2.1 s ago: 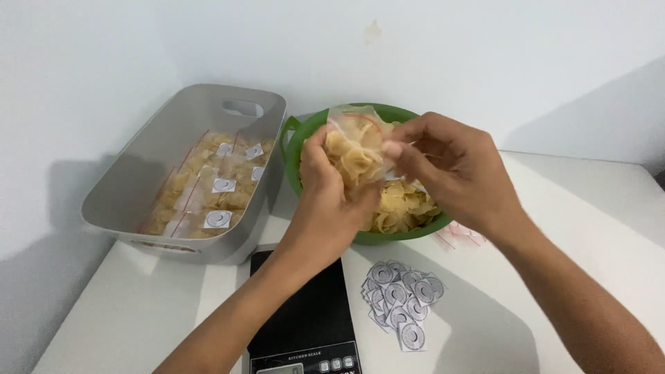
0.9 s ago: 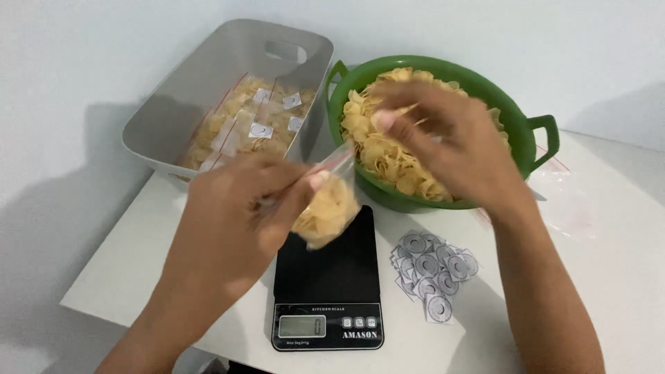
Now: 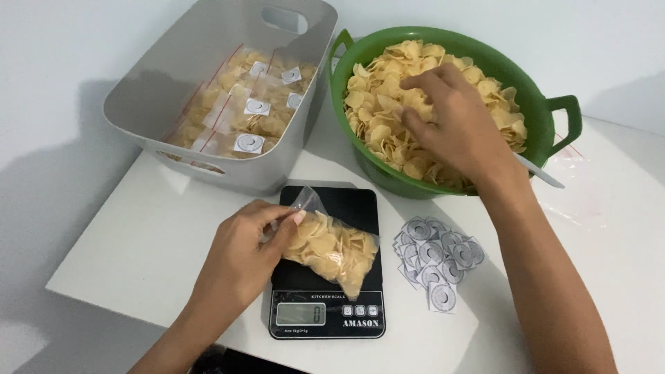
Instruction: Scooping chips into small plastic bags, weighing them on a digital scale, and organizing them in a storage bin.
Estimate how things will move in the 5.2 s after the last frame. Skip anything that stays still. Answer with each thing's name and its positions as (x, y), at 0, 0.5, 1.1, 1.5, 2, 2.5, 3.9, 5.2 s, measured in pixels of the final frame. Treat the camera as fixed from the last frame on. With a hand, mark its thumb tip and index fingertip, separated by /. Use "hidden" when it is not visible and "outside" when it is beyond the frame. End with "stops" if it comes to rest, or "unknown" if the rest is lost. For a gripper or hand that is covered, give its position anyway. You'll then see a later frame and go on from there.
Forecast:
clear zip bag of chips: (328, 245) (330, 252) (326, 251) (326, 251) (333, 253) (385, 194) (414, 70) (415, 89)
metal spoon: (530, 167) (530, 167) (530, 167) (530, 167) (530, 167) (530, 167) (502, 100) (539, 47)
left hand: (297, 217)/(301, 215) (291, 216)/(295, 213) (242, 208)/(251, 211) (256, 212)/(258, 221) (298, 213)/(294, 227) (352, 149)/(381, 144) (432, 109)/(411, 60) (430, 120)/(410, 90)
right hand: (405, 112)/(404, 85) (405, 107)/(405, 85) (405, 101)/(406, 87) (406, 101)/(406, 91) (409, 105)/(408, 91) (440, 75)/(404, 89) (534, 97)/(524, 89) outside/(552, 38)

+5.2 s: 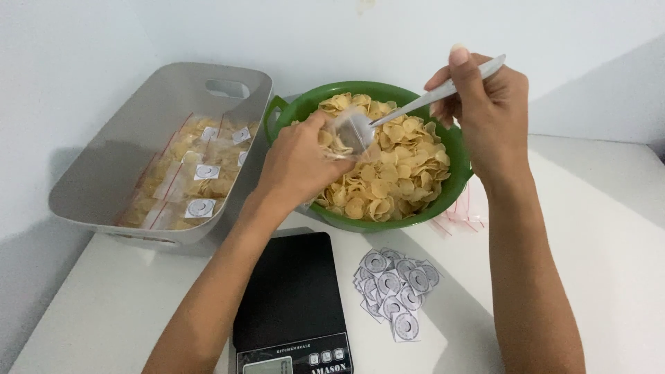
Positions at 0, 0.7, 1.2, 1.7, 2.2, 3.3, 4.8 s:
clear zip bag of chips: (341, 140) (343, 141) (341, 143) (342, 144) (340, 140) (297, 203) (284, 288)
metal spoon: (421, 102) (457, 90) (414, 104) (416, 105) (471, 84) hidden (407, 190)
left hand: (357, 165)/(336, 142) (342, 165)/(332, 123) (355, 165)/(334, 140) (359, 166)/(335, 140) (337, 163)/(326, 132) (318, 246)/(266, 158) (254, 283)/(250, 290)
right hand: (458, 46)/(426, 95) (512, 30)/(470, 80) (455, 53)/(427, 93) (455, 50)/(423, 96) (519, 24)/(480, 75) (328, 165)/(331, 168) (384, 119)/(383, 119)

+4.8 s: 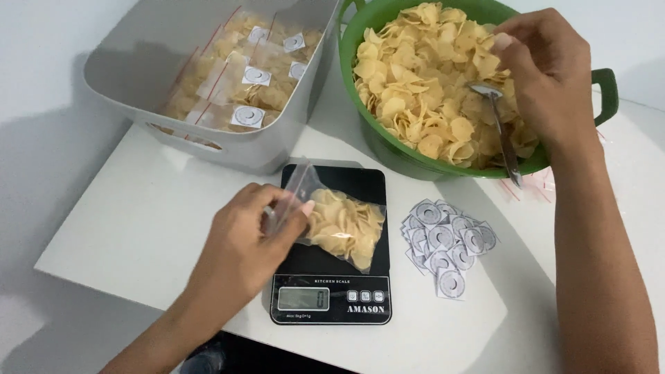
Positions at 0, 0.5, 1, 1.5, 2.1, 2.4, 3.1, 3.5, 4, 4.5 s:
clear zip bag of chips: (335, 220) (331, 221) (331, 221) (332, 222) (432, 177) (477, 86) outside (428, 22) (436, 27) (421, 6)
metal spoon: (501, 130) (501, 130) (501, 130) (501, 130) (501, 130) (501, 130) (509, 112) (534, 43) (516, 60) (500, 64)
left hand: (309, 209)/(299, 215) (242, 193)/(243, 197) (255, 196)/(260, 201) (284, 199)/(283, 213) (419, 64)/(427, 112) outside (464, 35)/outside (464, 49)/(429, 11) (476, 68)/(432, 21) (478, 20)/outside
right hand: (502, 36)/(498, 36) (492, 49)/(489, 52) (488, 53)/(488, 56) (489, 55)/(485, 55) (545, 14)/(512, 24) (511, 49)/(507, 48) (520, 158)/(527, 138) outside/(573, 6) (554, 20)/(511, 50) (538, 37)/(506, 53)

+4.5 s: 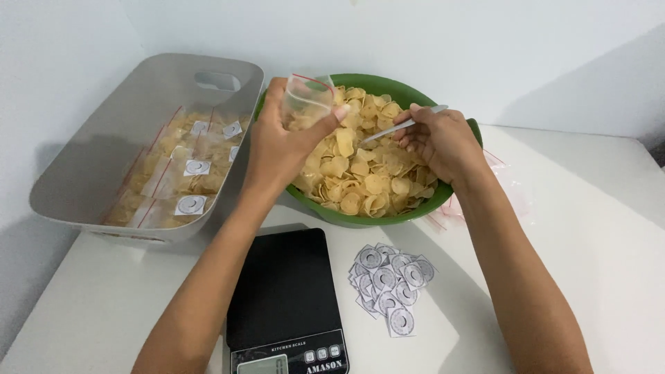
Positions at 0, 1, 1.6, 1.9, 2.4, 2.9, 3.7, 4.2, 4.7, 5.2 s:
clear zip bag of chips: (310, 106) (327, 115) stops
metal spoon: (395, 128) (418, 45) (409, 134) (415, 126) (438, 85) (439, 81) (399, 127) (402, 124) (421, 89) (435, 45)
left hand: (347, 115)/(306, 92) (356, 133)/(316, 104) (354, 136)/(315, 102) (352, 134)/(317, 102) (349, 135)/(315, 108) (350, 130)/(315, 107) (351, 132)/(312, 101) (348, 132)/(311, 103) (349, 128)/(310, 107) (348, 130)/(301, 94)
right hand: (411, 108)/(394, 121) outside/(473, 36) (418, 114)/(402, 130) (444, 103)/(421, 116) (483, 62)/(457, 77) (491, 40)/(446, 72) (417, 105)/(398, 119) (424, 105)/(406, 115) (461, 67)/(439, 80) (493, 11)/(453, 36)

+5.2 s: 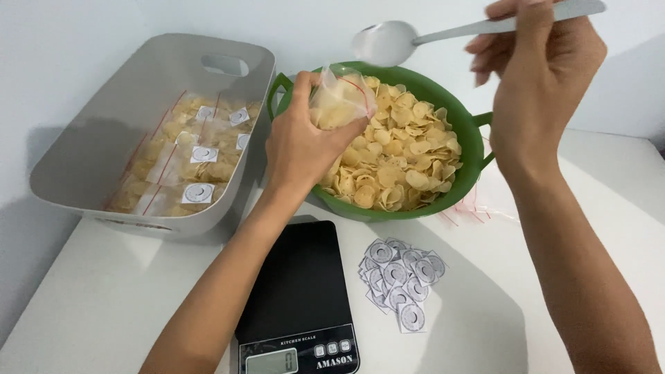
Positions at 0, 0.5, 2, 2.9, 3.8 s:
clear zip bag of chips: (341, 101) (340, 100) (337, 102) (363, 134) (241, 291)
metal spoon: (468, 29) (415, 112) (438, 41) (423, 177) (423, 177)
left hand: (367, 119)/(317, 79) (371, 115)/(323, 84) (369, 117)/(323, 91) (413, 183)/(350, 110) (188, 273)/(202, 270)
right hand: outside/(490, 19) (431, 83)/(411, 106) (492, 8)/(454, 29) (405, 119)/(407, 128) (400, 113)/(399, 97)

